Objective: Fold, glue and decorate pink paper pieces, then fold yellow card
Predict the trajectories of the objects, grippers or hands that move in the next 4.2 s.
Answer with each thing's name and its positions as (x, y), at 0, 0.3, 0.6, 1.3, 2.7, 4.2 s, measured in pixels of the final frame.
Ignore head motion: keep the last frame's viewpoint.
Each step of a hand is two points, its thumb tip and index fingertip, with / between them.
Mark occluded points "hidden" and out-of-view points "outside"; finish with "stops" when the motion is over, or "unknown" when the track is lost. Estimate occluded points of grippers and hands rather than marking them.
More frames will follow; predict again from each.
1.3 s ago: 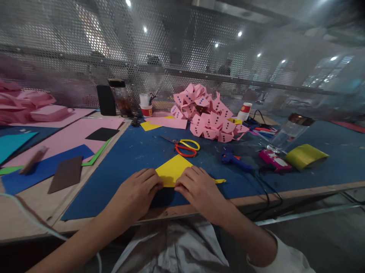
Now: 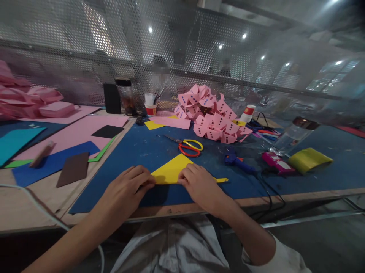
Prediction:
left hand: (153, 182)/(155, 184) (153, 179)/(155, 183) (152, 180)/(152, 180) (146, 178)/(146, 181) (142, 179)/(137, 181) (160, 180)/(158, 181)

